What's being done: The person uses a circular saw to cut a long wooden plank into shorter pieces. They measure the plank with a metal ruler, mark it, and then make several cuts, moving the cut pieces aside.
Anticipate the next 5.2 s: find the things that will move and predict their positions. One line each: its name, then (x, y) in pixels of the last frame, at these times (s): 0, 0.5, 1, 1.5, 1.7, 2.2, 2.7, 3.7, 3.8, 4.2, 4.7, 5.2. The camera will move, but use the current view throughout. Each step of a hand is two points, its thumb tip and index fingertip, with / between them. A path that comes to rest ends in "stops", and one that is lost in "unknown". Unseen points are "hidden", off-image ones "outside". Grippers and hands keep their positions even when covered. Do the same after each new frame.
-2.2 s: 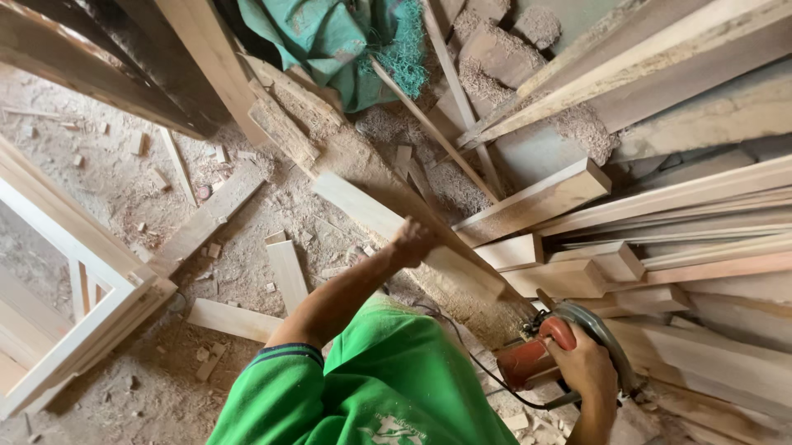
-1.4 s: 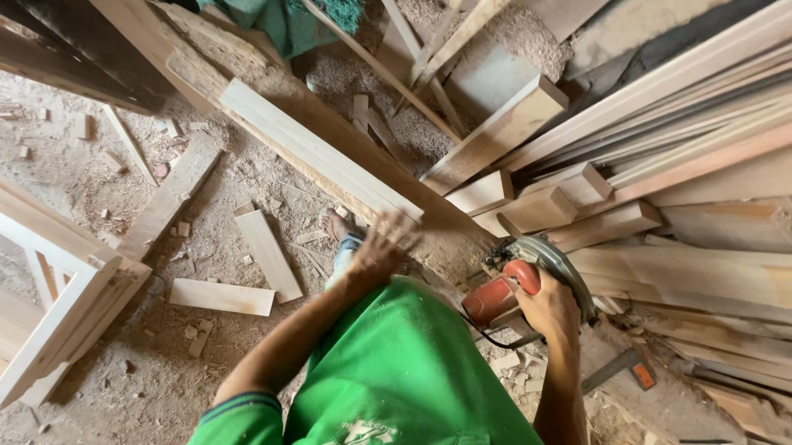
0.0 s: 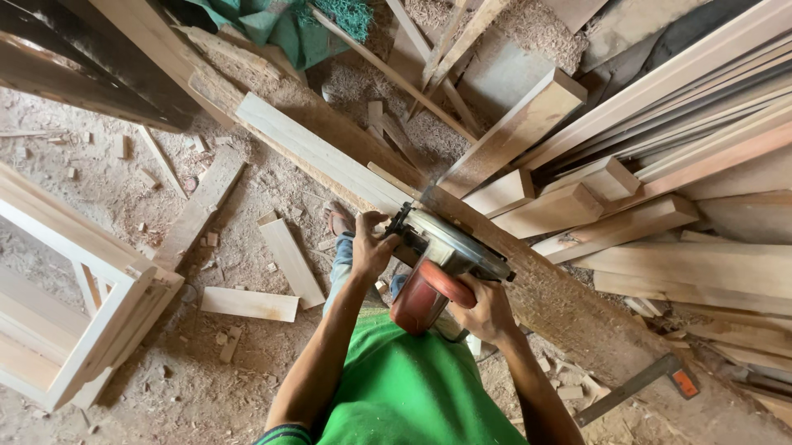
red and silver circular saw: (443, 262) (430, 254) (383, 222) (335, 194) (319, 185) (295, 169) (284, 157) (266, 156) (297, 153) (452, 247) (478, 280) (461, 261)
left hand: (396, 236)/(378, 210) (383, 229)/(364, 198) (333, 204)/(304, 175) (298, 181)/(293, 160) (276, 171)/(254, 145) (254, 158)/(256, 139) (243, 140)/(233, 111) (222, 125)/(229, 117) (225, 159)/(262, 162) (301, 237)/(301, 231) (419, 252)/(401, 227) (410, 239)/(406, 221)
right hand: (452, 298)/(455, 285) (429, 283)/(434, 277) (365, 244)/(363, 229) (309, 215)/(310, 203) (295, 208)/(302, 203) (266, 190)/(275, 183) (259, 175)/(262, 166) (244, 179)/(241, 161) (262, 184)/(256, 165) (433, 274)/(436, 262) (479, 313)/(482, 299) (466, 297)/(468, 285)

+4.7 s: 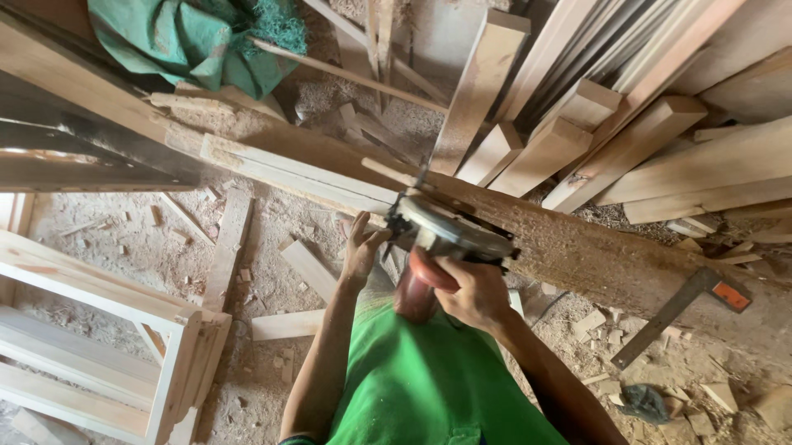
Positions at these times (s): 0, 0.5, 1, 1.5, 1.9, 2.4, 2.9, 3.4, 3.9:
red and silver circular saw: (443, 245) (427, 229) (414, 223) (402, 222) (368, 207) (311, 182) (270, 169) (244, 155) (217, 152)
left hand: (385, 231)/(368, 211) (377, 221)/(373, 204) (367, 211)/(368, 200) (356, 209)/(354, 198) (323, 198)/(324, 185) (269, 174)/(274, 164) (233, 163)/(237, 151) (205, 145)/(213, 137) (180, 147)/(187, 137)
right hand: (433, 278)/(430, 262) (426, 264)/(426, 252) (420, 265)/(421, 253) (406, 265)/(407, 250) (367, 245)/(370, 233) (305, 216)/(306, 204) (255, 197)/(258, 186) (225, 184)/(229, 173) (194, 173)/(195, 167)

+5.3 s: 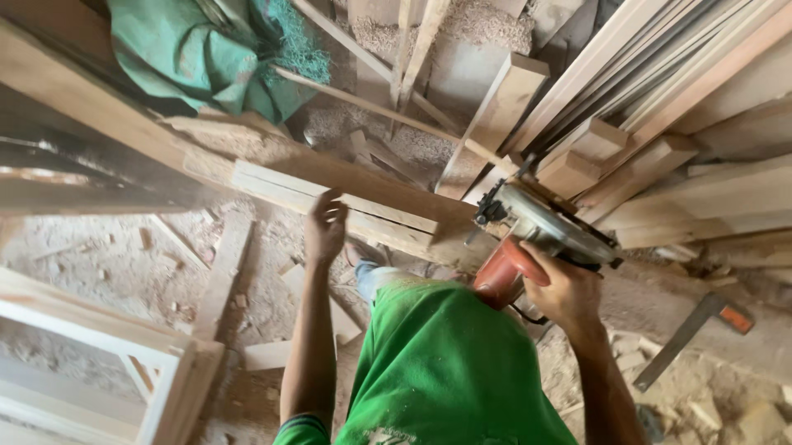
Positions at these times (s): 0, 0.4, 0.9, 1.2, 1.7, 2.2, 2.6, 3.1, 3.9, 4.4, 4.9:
red and silver circular saw: (535, 241) (551, 257) (551, 258) (558, 257) (562, 259) (587, 285) (594, 297) (595, 298) (580, 274) (554, 256) (565, 254)
pale wooden plank: (334, 206) (320, 207) (348, 308) (348, 308) (348, 308) (348, 308) (348, 308) (348, 308) (348, 308) (349, 249) (378, 195)
thin sawn pale board: hidden (325, 190) (313, 193) (310, 196) (341, 154) (297, 242) (293, 310) (353, 383) (279, 339) stops
left hand: (346, 209)/(340, 189) (418, 222)/(379, 208) (414, 213)/(378, 198) (397, 194)/(372, 184) (337, 174)/(323, 159) (339, 280)/(353, 258) (328, 323)/(349, 304) (360, 364)/(367, 363) (383, 239)/(374, 239) (382, 250)/(372, 252) (368, 225)/(377, 219)
right hand: (527, 266)/(526, 243) (553, 275)/(548, 250) (567, 271)/(564, 250) (571, 272)/(566, 253) (579, 277)/(574, 255) (600, 299)/(595, 277) (599, 312)/(598, 291) (597, 313)/(599, 293) (595, 296)/(604, 281) (576, 274)/(587, 259) (582, 273)/(594, 256)

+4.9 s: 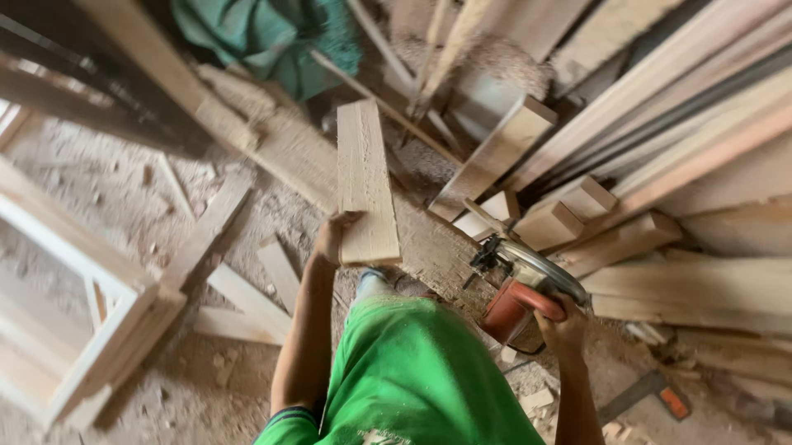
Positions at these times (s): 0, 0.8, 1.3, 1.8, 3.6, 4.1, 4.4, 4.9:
red and silver circular saw: (526, 287) (511, 293) (502, 293) (495, 287) (491, 279) (485, 284) (507, 286) (541, 292)
pale wooden plank: (366, 183) (371, 140) stops
left hand: (352, 212)/(362, 211) (403, 264)/(402, 241) (393, 276)/(395, 233) (418, 261)/(408, 259) unknown
right hand: (537, 307)/(552, 294) (531, 313)/(553, 308) (525, 318)/(547, 311) (506, 310)/(528, 302) (511, 323)/(522, 311) (506, 331)/(515, 316) (547, 337)/(553, 317) (620, 309)/(620, 298)

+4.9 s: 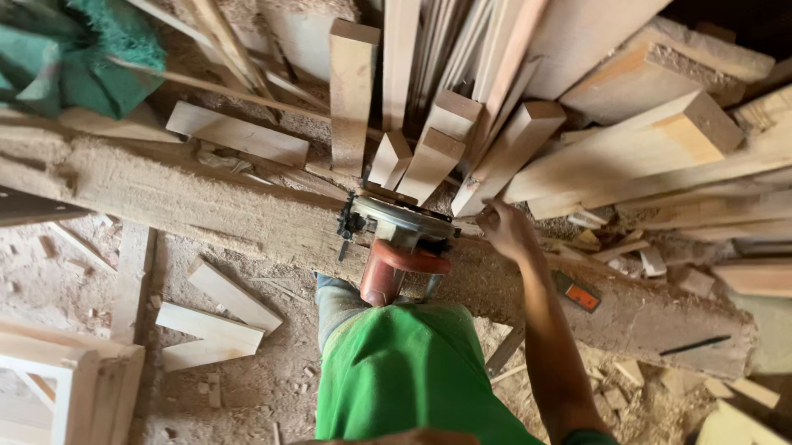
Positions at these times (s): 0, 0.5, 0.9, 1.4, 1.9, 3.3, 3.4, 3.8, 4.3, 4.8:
thick pale wooden block: (429, 167) (424, 163) (423, 188) (474, 185) (484, 214) (448, 178) stops
wooden block with dark streak: (452, 117) (452, 117) (452, 117) (452, 117) (452, 117) (426, 139) (428, 146) (443, 159) (456, 216) (254, 222)
left hand: outside (366, 307)/(361, 289) (337, 301)/(327, 287) (363, 287)/(358, 274) (449, 195)/(467, 200) (335, 378)/(332, 379) (337, 380)/(334, 382) (318, 355)/(314, 354) (396, 179)/(433, 167) (247, 242)/(270, 205)
right hand: (479, 219)/(481, 207) (435, 170)/(441, 142) (450, 200)/(452, 174) (517, 218)/(509, 189) (546, 286)/(537, 277) (445, 134)/(452, 94) (447, 141)/(455, 105) (467, 166)/(470, 129) (509, 321)/(507, 300) (372, 328)/(395, 259)

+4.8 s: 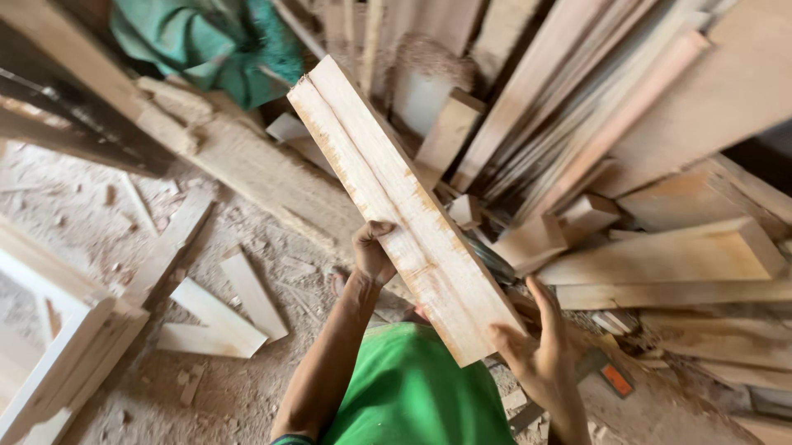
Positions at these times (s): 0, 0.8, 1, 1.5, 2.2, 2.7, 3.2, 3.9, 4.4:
red and silver circular saw: (491, 263) (491, 263) (491, 263) (470, 269) (453, 252) (486, 281) (496, 291) (512, 308) (517, 304)
wooden block with dark streak: (402, 210) (280, 212) (291, 219) (285, 186) (265, 169) (263, 168) (270, 198) (272, 195) (279, 187)
left hand: (384, 225)/(407, 203) (276, 218)/(297, 211) (316, 217)/(281, 224) (314, 184)/(273, 196) (370, 289)/(361, 280) (353, 216)/(306, 219) (291, 295)/(307, 289) (344, 266)/(354, 259) (317, 195)/(268, 195)
right hand: (490, 333)/(524, 281) (379, 263)/(389, 249) (405, 277)/(418, 268) (480, 302)/(498, 280) (456, 276)/(460, 263) (481, 299)/(481, 269) (489, 317)/(496, 290) (502, 330)/(510, 301) (506, 332)/(519, 304)

